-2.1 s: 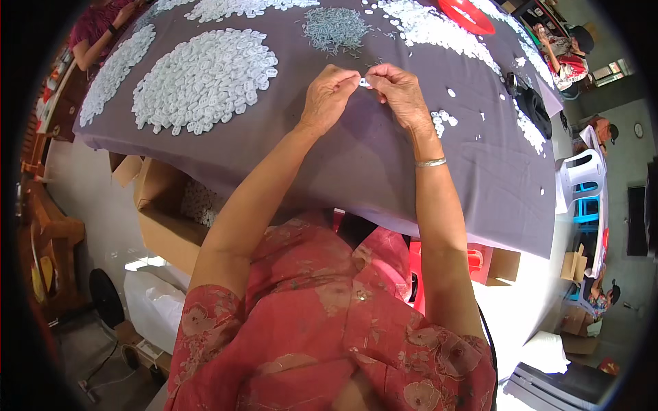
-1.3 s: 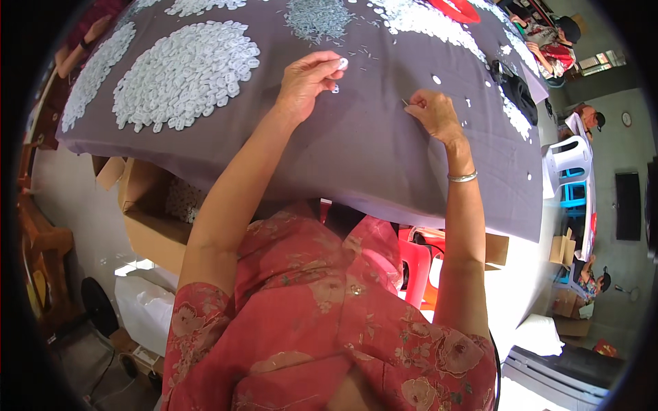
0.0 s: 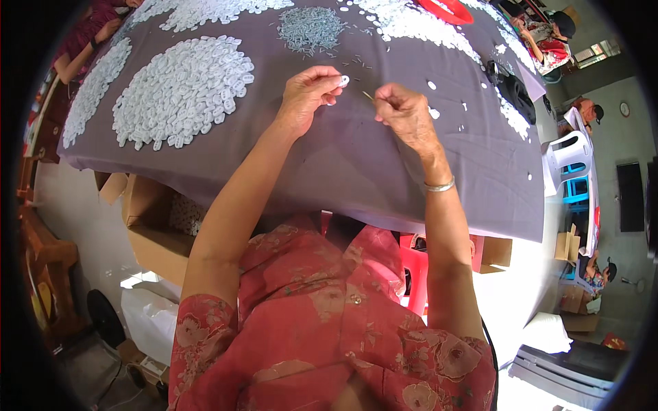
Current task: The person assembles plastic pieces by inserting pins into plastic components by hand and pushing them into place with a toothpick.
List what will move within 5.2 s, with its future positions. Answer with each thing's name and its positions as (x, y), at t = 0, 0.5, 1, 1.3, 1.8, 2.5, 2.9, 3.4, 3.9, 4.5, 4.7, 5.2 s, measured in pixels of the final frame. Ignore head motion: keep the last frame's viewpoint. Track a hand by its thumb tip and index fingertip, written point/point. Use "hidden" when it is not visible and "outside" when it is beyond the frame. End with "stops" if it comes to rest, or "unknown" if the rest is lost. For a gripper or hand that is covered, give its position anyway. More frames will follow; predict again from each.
white oval plastic piece with a hole: (343, 81) (345, 83) (347, 87) (346, 87) (345, 82) (356, 86) hidden hidden hidden hidden hidden hidden
small white slotted plastic piece: (329, 102) (329, 102) (329, 102) (329, 102) (329, 102) (329, 102) (333, 100) (337, 98) (341, 95) (349, 86) stops
wooden toothpick: (368, 96) (355, 87) (355, 88) (354, 88) (349, 92) (356, 101) (362, 108) stops
left hand: (338, 79)/(340, 76) (340, 81)/(340, 76) (344, 84)/(345, 80) (343, 85)/(345, 81) (343, 81)/(345, 76) (343, 80)/(341, 72) (334, 99)/(331, 90) (330, 87)/(334, 72) (342, 88)/(333, 68) (345, 86)/(342, 67) (344, 87)/(342, 66) (342, 84)/(340, 62)
right hand: (378, 101)/(377, 104) (365, 89)/(368, 90) (359, 90)/(360, 91) (356, 89)/(357, 91) (360, 93)/(360, 94) (354, 88)/(356, 81) (381, 103)/(382, 103) (357, 98)/(360, 95) (343, 95)/(346, 90) (355, 85)/(353, 86) (354, 85)/(351, 85) (349, 123)/(352, 117)

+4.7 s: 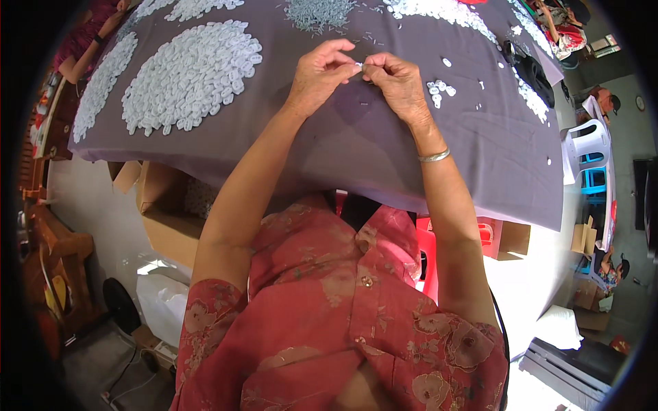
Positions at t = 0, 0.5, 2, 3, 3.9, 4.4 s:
white oval plastic piece with a hole: hidden hidden hidden hidden (399, 90) (381, 74)
small white slotted plastic piece: (359, 66) (358, 66) (363, 78) (356, 79) (353, 71) (353, 71)
small metal pin: (364, 104) hidden (359, 76) (356, 73) (352, 65) (352, 65)
right hand: (367, 66)/(364, 67) (363, 106)/(367, 100) (366, 68)/(363, 70) (368, 65)/(366, 67) (396, 93)/(402, 89) (387, 69)/(383, 70)

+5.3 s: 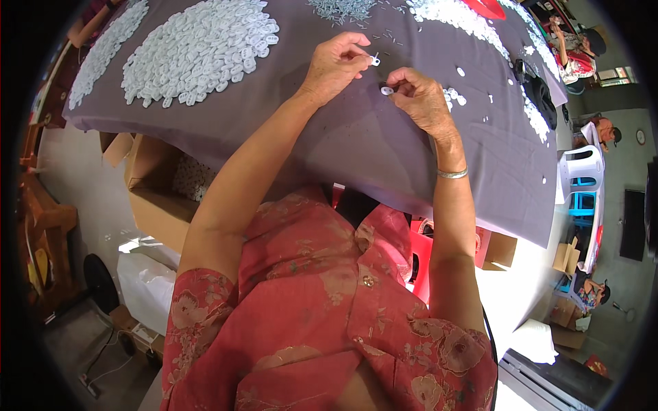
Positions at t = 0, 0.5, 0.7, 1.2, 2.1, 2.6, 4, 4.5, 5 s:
white oval plastic piece with a hole: (387, 90) (386, 91) (386, 87) (396, 65) (382, 56) (381, 57) (378, 61) (375, 66) (372, 74)
right hand: (395, 95)/(392, 86) (390, 96)/(391, 87) (391, 89)/(392, 82) (403, 64)/(397, 62) (388, 55)/(384, 52) (388, 57)/(382, 52) (373, 70)/(375, 56) (368, 74)/(372, 57) (359, 81)/(376, 75)

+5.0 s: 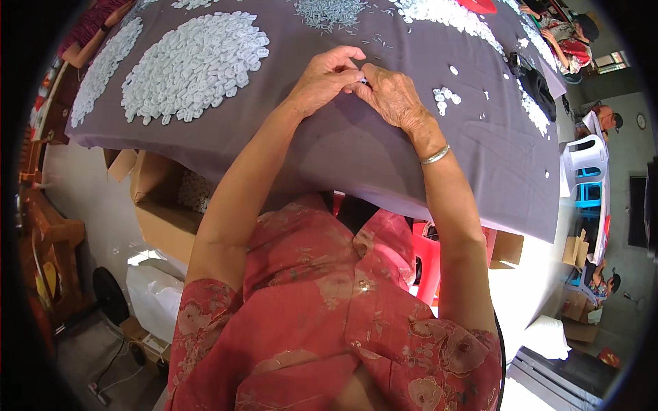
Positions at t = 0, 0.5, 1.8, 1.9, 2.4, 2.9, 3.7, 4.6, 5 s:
white oval plastic piece with a hole: (364, 79) (361, 81) (360, 71) (359, 68) (363, 70) (364, 69) (363, 71) (365, 70) (364, 65)
left hand: (362, 73)/(366, 61) (357, 73)/(369, 58) (356, 66)/(357, 46) stops
right hand: (352, 87)/(369, 80) (349, 89)/(366, 85) (355, 87)/(368, 80) (360, 80)/(368, 76) (372, 69)/(364, 73) stops

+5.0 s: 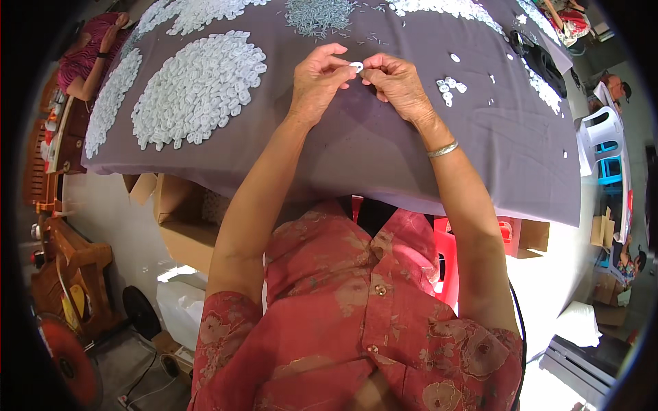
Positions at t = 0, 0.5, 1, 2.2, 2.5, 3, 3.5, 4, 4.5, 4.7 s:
white oval plastic piece with a hole: (356, 66) (356, 66) (357, 68) (358, 64) (356, 61) (357, 57) (357, 57) (353, 50) (358, 56) (358, 54)
left hand: (353, 68)/(346, 50) (354, 71)/(349, 50) (358, 74)/(353, 52) (354, 63)/(352, 45) (354, 62)/(349, 44) (356, 59)/(349, 43) (356, 59)/(349, 43) (347, 51)/(339, 37) (354, 58)/(349, 42) (355, 57)/(350, 41)
right hand: (365, 71)/(361, 70) (366, 69)/(364, 67) (368, 68)/(366, 68) (371, 65)/(368, 64) (365, 69)/(362, 67) (359, 66)/(358, 65) (362, 66)/(361, 64) (369, 57)/(367, 59) (358, 61)/(359, 68) (362, 59)/(359, 65)

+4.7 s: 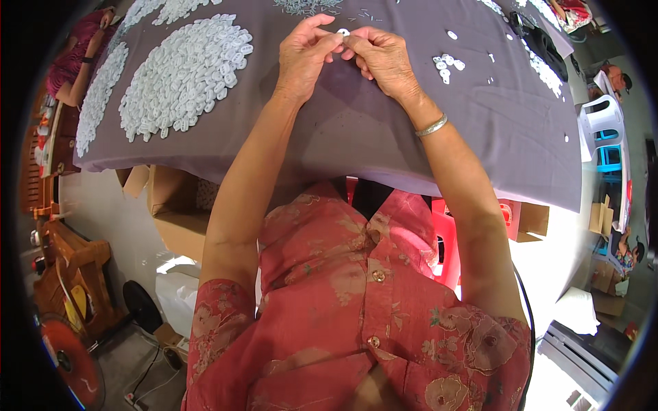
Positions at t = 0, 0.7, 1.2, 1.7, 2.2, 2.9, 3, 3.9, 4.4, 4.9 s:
left hand: (340, 36)/(334, 21) (347, 41)/(351, 34) (346, 41)/(349, 37) (338, 35)/(340, 29) (345, 40)/(347, 35) (332, 34)/(335, 27) (337, 36)/(340, 30) (341, 39)/(345, 37) (334, 34)/(338, 30) (342, 41)/(346, 35)
right hand: (347, 38)/(345, 44) (357, 39)/(355, 38) (354, 40)/(353, 39) (355, 34)/(354, 34) (357, 36)/(355, 41) (357, 32)/(353, 36) (356, 34)/(351, 39) stops

